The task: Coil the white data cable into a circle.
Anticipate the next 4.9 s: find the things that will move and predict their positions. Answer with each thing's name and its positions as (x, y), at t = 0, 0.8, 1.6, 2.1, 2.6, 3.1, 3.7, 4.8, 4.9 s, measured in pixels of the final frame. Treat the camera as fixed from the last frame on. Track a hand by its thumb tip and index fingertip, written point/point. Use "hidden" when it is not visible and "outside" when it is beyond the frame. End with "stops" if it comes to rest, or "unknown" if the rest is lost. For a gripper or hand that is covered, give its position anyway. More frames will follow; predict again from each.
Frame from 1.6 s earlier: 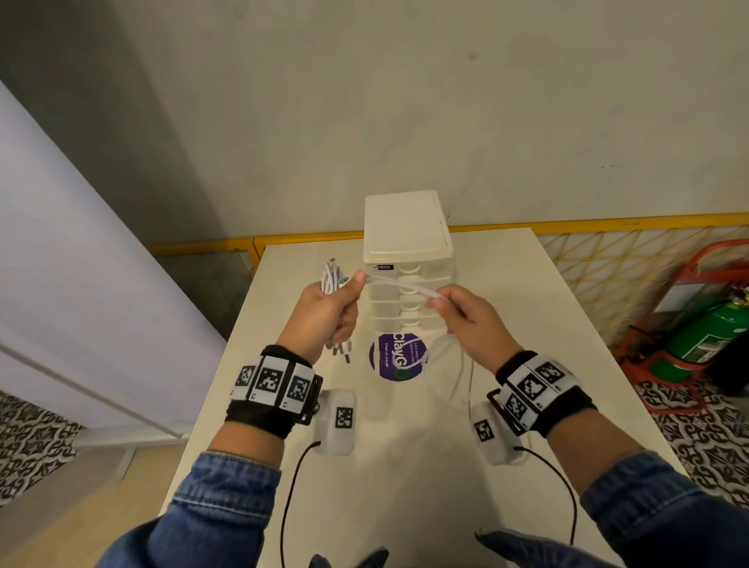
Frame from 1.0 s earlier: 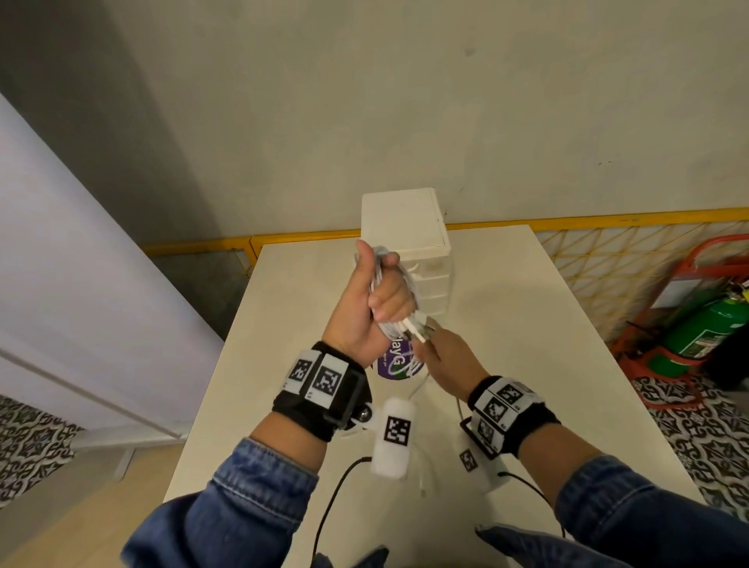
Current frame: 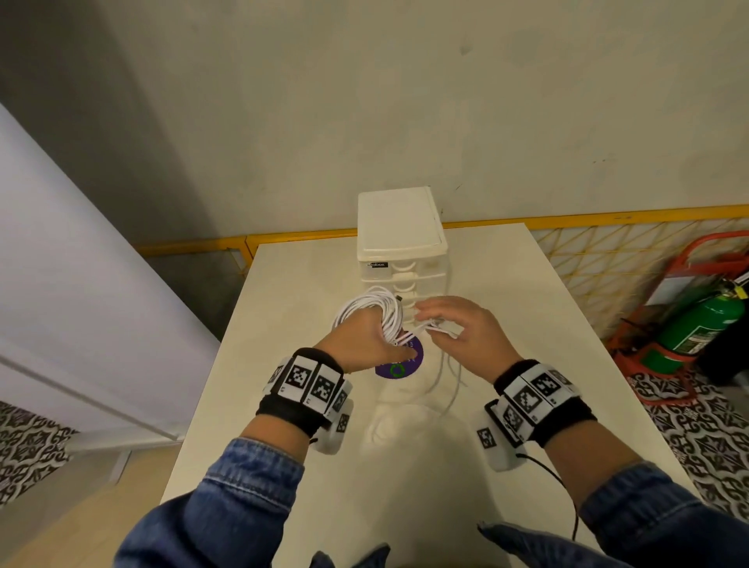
white data cable: (372, 309) (332, 303) (295, 311) (330, 312) (354, 316) (358, 318) (344, 313) (356, 311) (369, 313)
left hand: (416, 351)/(391, 344) (367, 311)/(354, 325) (330, 309)/(319, 330) (363, 320)/(355, 332) (384, 326)/(378, 338) (389, 329)/(379, 344) (375, 316)/(373, 323) (386, 321)/(394, 310) (397, 327)/(408, 317)
right hand: (429, 333)/(416, 317) (450, 345)/(462, 303) (467, 315)/(458, 312) (471, 300)/(461, 301) (419, 322)/(403, 304) (425, 316)/(410, 290) (443, 303)/(426, 291) (411, 326)/(411, 326) (407, 334)/(408, 332)

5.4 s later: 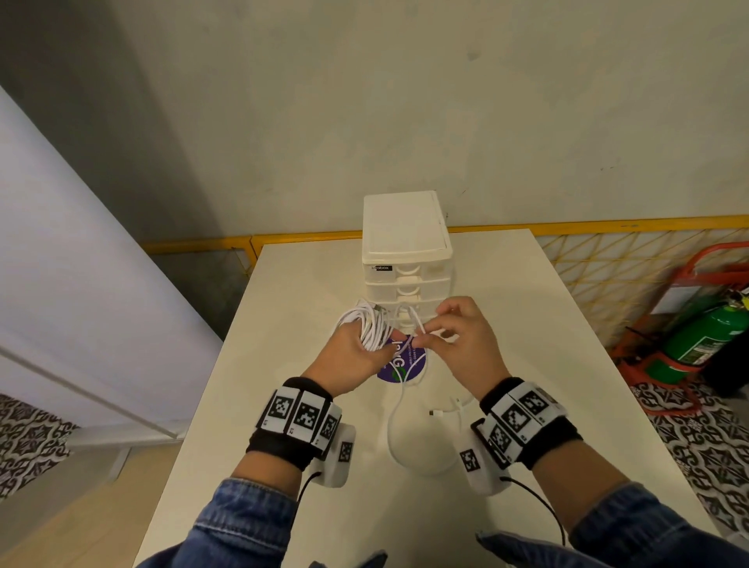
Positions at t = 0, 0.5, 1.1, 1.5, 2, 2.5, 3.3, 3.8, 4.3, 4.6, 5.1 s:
white data cable: (370, 324) (381, 333) (296, 305) (358, 307) (329, 296) (369, 299) (410, 302) (274, 223) (382, 316) (392, 304) (298, 239)
left hand: (395, 342)/(407, 337) (400, 355)/(406, 355) (328, 311)/(322, 317) (391, 318)/(381, 326) (365, 318)/(354, 323) (403, 315)/(379, 327) (419, 269)/(424, 304) (300, 194)/(312, 226) (413, 310)/(387, 351) (418, 310)/(397, 335) (315, 206)/(325, 236)
right hand: (412, 342)/(417, 335) (420, 346)/(439, 339) (467, 340)/(474, 357) (429, 304)/(391, 318) (413, 316)/(418, 285) (401, 341)/(416, 274) (394, 290)/(392, 294) (385, 354)/(372, 356) (405, 312)/(390, 298) (427, 292)/(414, 267) (415, 361)/(398, 343)

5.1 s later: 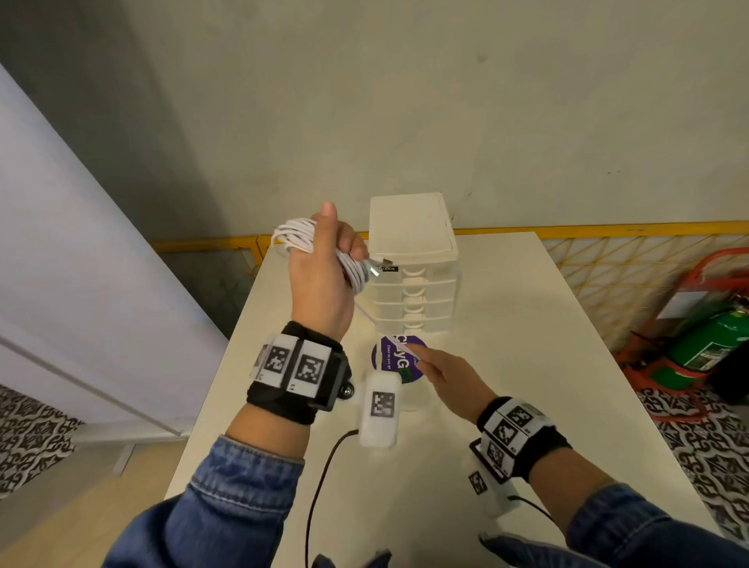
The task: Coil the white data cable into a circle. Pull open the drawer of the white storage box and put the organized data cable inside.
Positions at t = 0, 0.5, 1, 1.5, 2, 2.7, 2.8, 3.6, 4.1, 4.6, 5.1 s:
white data cable: (307, 239) (348, 294) (405, 299) (373, 285) (408, 292) (412, 330) (405, 335) (429, 328) (484, 282) (483, 285) (481, 289)
left hand: (324, 206)/(334, 236) (401, 294)/(376, 334) (431, 301)/(412, 327) (379, 258)/(367, 287) (409, 296)/(422, 293) (402, 312)/(396, 300) (403, 303)/(398, 298) (416, 299)/(420, 294) (404, 301)/(407, 303) (413, 294)/(412, 297) (409, 325)/(408, 326)
right hand: (420, 362)/(404, 344) (414, 325)/(399, 326) (434, 310)/(425, 287) (418, 305)/(396, 328) (433, 281)/(414, 293) (419, 303)/(421, 294) (406, 308)/(411, 296) (448, 281)/(439, 292) (467, 239)/(459, 223) (452, 246)/(450, 237) (450, 247)/(450, 238)

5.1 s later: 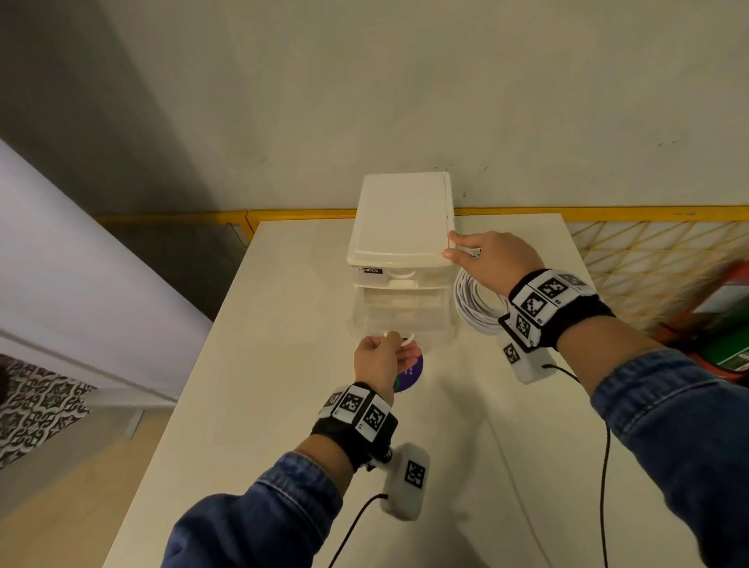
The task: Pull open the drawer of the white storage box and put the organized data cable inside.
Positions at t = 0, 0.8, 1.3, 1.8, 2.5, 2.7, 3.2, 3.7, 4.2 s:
white data cable: (482, 301) (473, 306) (458, 294) (388, 327) (392, 326) (394, 326) (400, 327) (391, 329) (392, 314)
translucent plastic drawer: (403, 314) (400, 335) (390, 332) (390, 331) (397, 332) (397, 331) (397, 331) (397, 331) (398, 317)
left hand: (396, 337)/(394, 338) (394, 374)/(394, 383) (341, 320)/(333, 325) (350, 318)/(360, 311) (380, 316)/(365, 320) (380, 315)/(352, 288) (392, 318)/(389, 314) (361, 240)/(344, 223) (371, 250)/(354, 234)
right hand: (447, 249)/(450, 235) (445, 253)/(451, 238) (468, 231)/(475, 253) (405, 289)/(416, 297) (410, 320)/(417, 315) (400, 363)/(410, 339) (406, 406)/(406, 327) (423, 397)/(407, 330) (418, 369)/(400, 324)

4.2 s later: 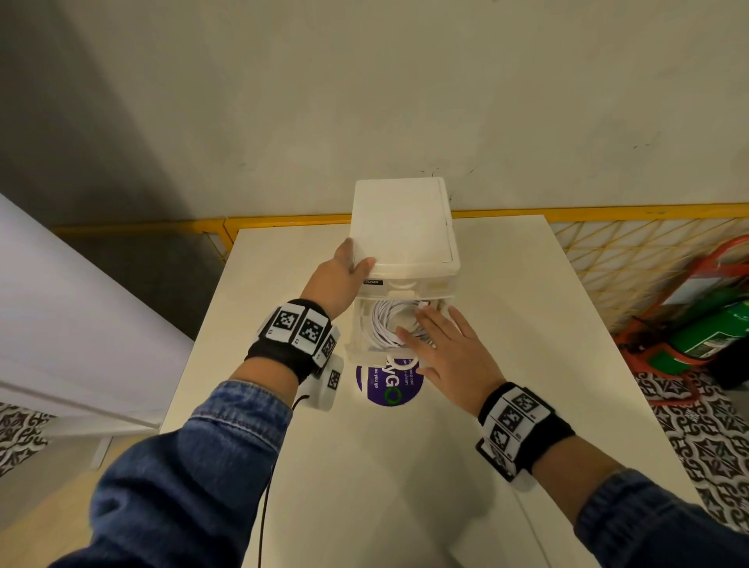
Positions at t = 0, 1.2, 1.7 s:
translucent plastic drawer: (401, 327) (403, 305) (404, 306)
right hand: (423, 379)/(404, 333) (417, 304)/(444, 281) (408, 308)/(448, 281)

